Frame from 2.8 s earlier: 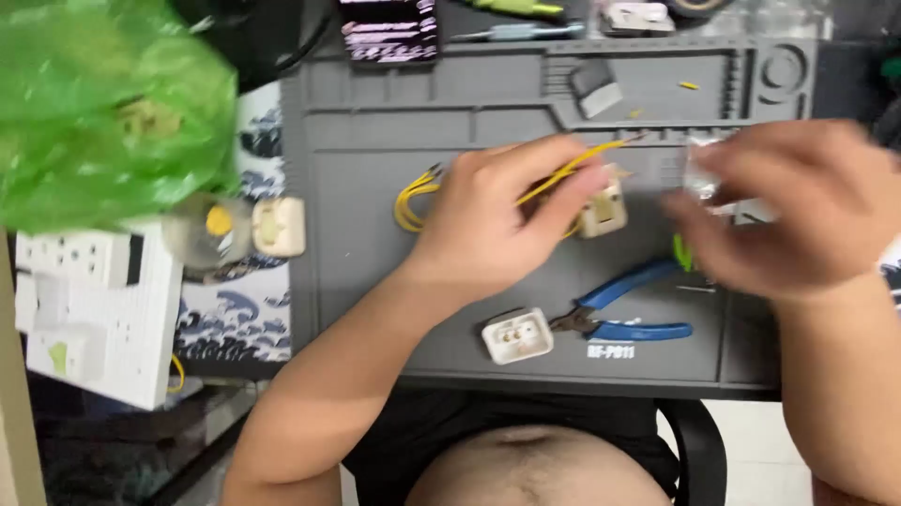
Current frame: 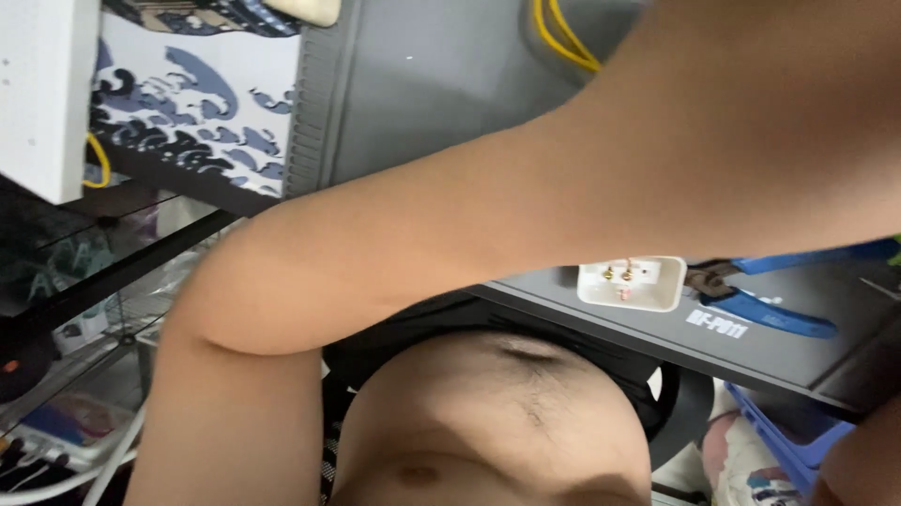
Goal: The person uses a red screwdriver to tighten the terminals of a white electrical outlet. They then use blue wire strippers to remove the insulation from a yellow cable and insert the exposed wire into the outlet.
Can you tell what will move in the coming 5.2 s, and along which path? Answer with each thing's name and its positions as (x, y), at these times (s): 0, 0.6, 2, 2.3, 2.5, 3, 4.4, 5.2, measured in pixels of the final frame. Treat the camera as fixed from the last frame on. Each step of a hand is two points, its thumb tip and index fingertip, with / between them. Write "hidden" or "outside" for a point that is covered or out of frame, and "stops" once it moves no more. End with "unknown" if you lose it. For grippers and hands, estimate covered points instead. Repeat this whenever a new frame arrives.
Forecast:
yellow cable: (560, 35) (548, 11) outside outside outside (585, 98) (488, 86) (477, 97)
white open outlet box: (629, 281) (646, 269) (759, 217) (759, 217) (759, 217) (759, 217) (683, 284) (678, 268)
blue-handled wire cutters: (767, 288) (767, 288) (767, 288) (767, 288) (767, 288) (767, 288) hidden outside
left hand: (838, 69)/(812, 109) outside outside/(854, 60) (802, 124)/(849, 148) (525, 244)/(560, 229) (655, 222)/(614, 212) (633, 291)/(564, 271) (636, 285)/(651, 200)

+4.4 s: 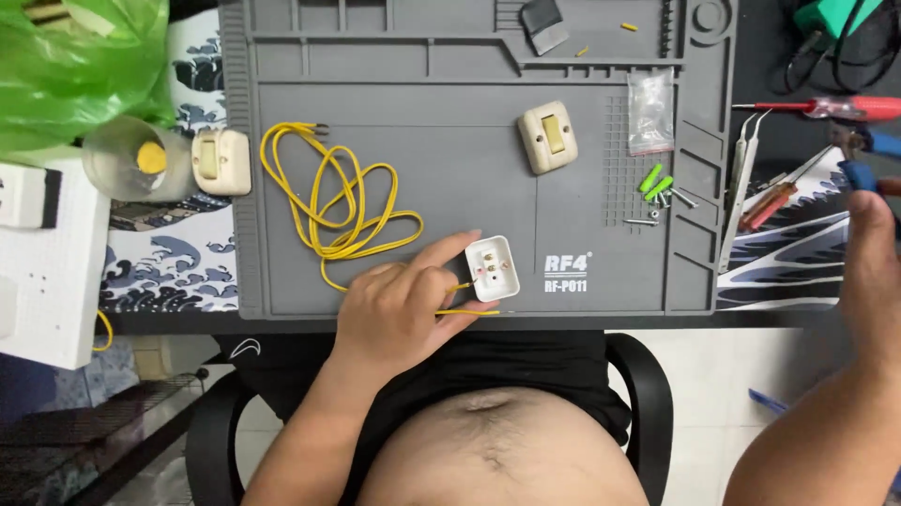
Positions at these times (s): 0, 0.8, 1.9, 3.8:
yellow cable: (338, 204) (335, 212) (335, 236) (356, 202)
white open outlet box: (491, 268) (494, 264) (487, 293) (496, 285)
blue-handled wire cutters: hidden (882, 113) (812, 178) hidden
red screwdriver: (831, 108) (831, 108) (897, 134) (598, 282)
left hand: (493, 295)/(433, 295) (496, 292)/(468, 233) (489, 314)/(454, 269) (496, 324)/(462, 287)

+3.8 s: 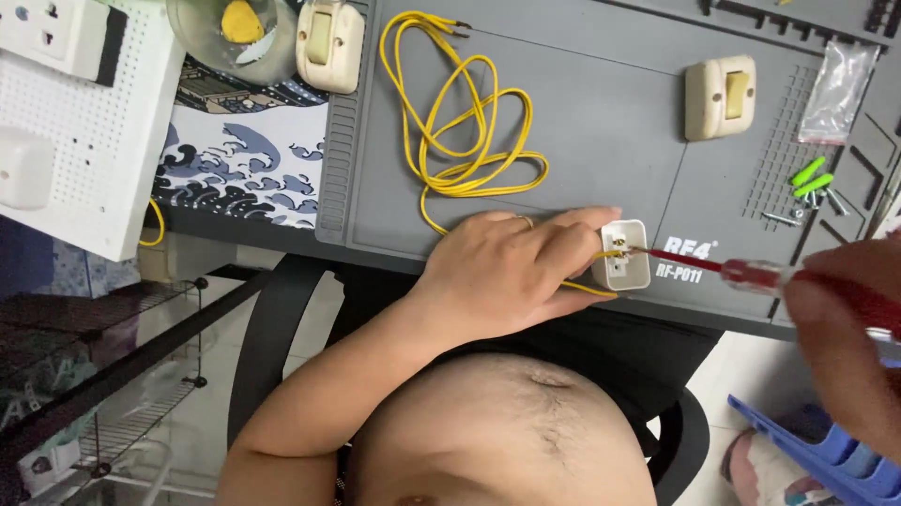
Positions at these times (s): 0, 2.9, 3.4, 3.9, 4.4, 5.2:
red screwdriver: (739, 273) hidden hidden (701, 264) (711, 266) (709, 284)
left hand: (593, 295)/(574, 249) (579, 292)/(620, 213) (585, 299)/(628, 220) (581, 297)/(610, 233) stops

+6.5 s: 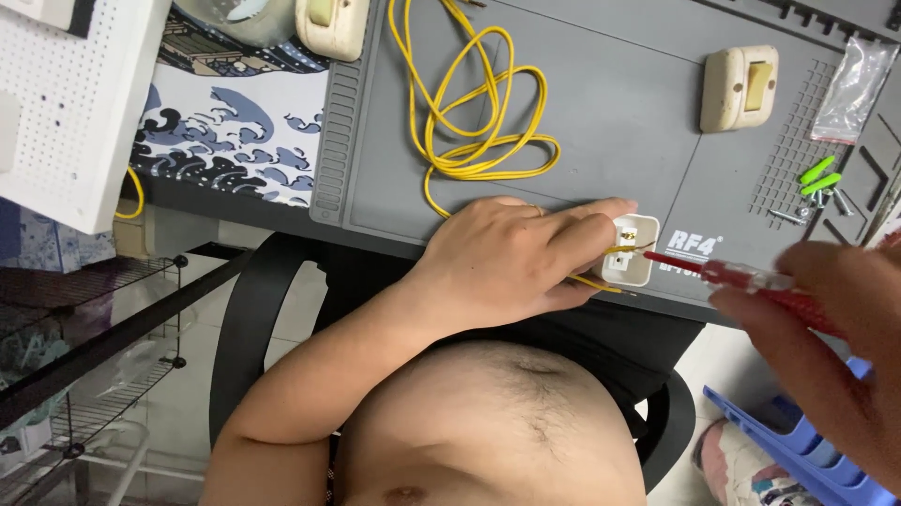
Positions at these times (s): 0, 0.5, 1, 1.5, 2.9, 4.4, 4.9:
yellow cable: (479, 112) (476, 107) (476, 107) (475, 107) (470, 106) (492, 117) (505, 119)
white open outlet box: (629, 250) (631, 254) (632, 254) (634, 255) (632, 255) (662, 252) (657, 210)
red screwdriver: (746, 281) (755, 293) (715, 281) (702, 284) (772, 301) hidden hidden
left hand: (573, 287)/(591, 234) (572, 292)/(609, 228) (574, 288)/(618, 223) (574, 286)/(608, 230) (575, 283)/(627, 211) (599, 260)/(600, 240) (599, 243)/(549, 254)
right hand: (731, 316)/(785, 267) (788, 297)/(712, 278) (705, 311)/(804, 315) (727, 356)/(720, 282) (811, 358)/(719, 274) unknown

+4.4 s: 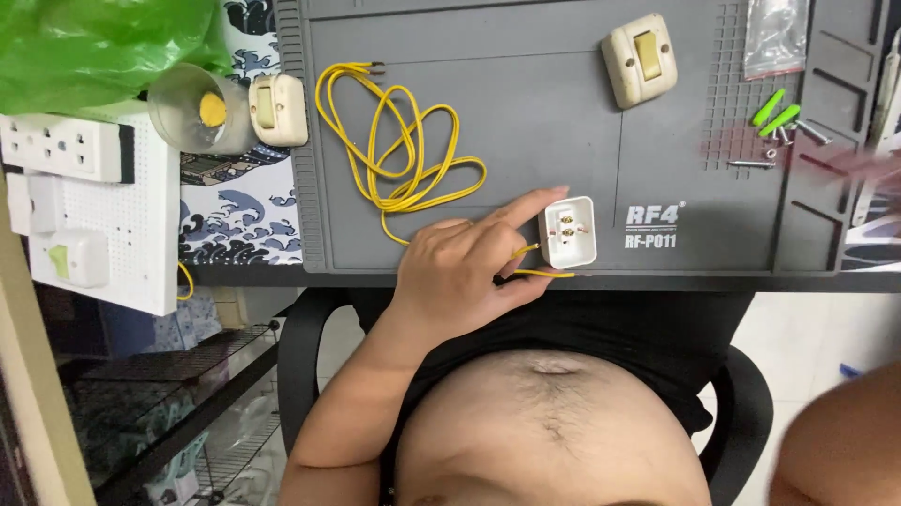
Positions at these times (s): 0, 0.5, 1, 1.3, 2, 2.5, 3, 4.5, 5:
yellow cable: (398, 155) (396, 156) (404, 201) (390, 222) (457, 212) (424, 199) (378, 227) (462, 194) (445, 212)
white open outlet box: (569, 232) (560, 200) stops
left hand: (541, 250)/(522, 233) (535, 236)/(475, 257) (225, 423)/(261, 362) (244, 380)/(391, 364) (480, 272)/(359, 116) (338, 210)/(395, 237) (54, 176)/(56, 178) (343, 35)/(368, 20) (377, 44)/(461, 23)

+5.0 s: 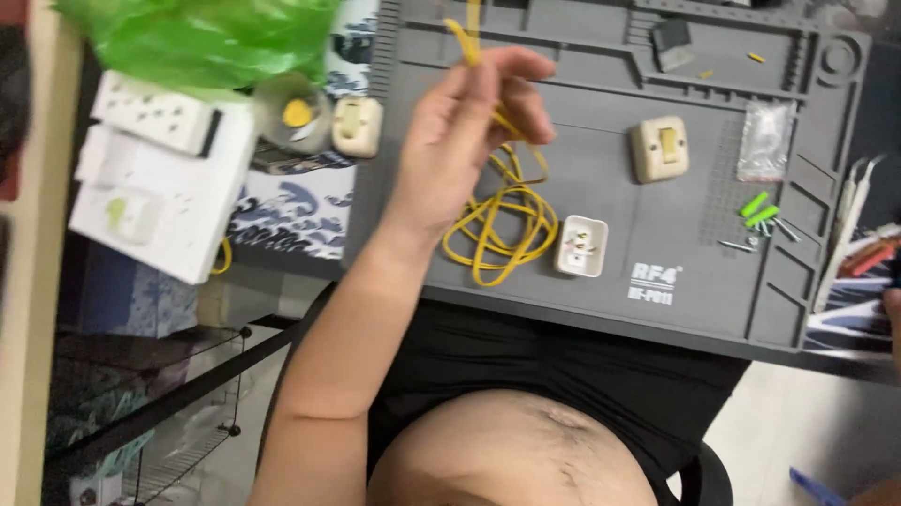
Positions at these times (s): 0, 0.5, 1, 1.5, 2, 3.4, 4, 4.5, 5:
yellow cable: (500, 218) (523, 220) (548, 170) (537, 177) (518, 171) (548, 224) (534, 246) (602, 170) (573, 237)
blue-handled wire cutters: hidden hidden (639, 239) (712, 243) (761, 242) (698, 244) (562, 262) (569, 283) (578, 299)
left hand: (487, 76)/(545, 76) (532, 93)/(613, 73) (695, 179)/(746, 160) (690, 191)/(740, 179) (656, 174)/(666, 185) (511, 102)/(531, 149) (567, 159)/(588, 194) (610, 210)/(636, 241) (654, 278)/(674, 284)

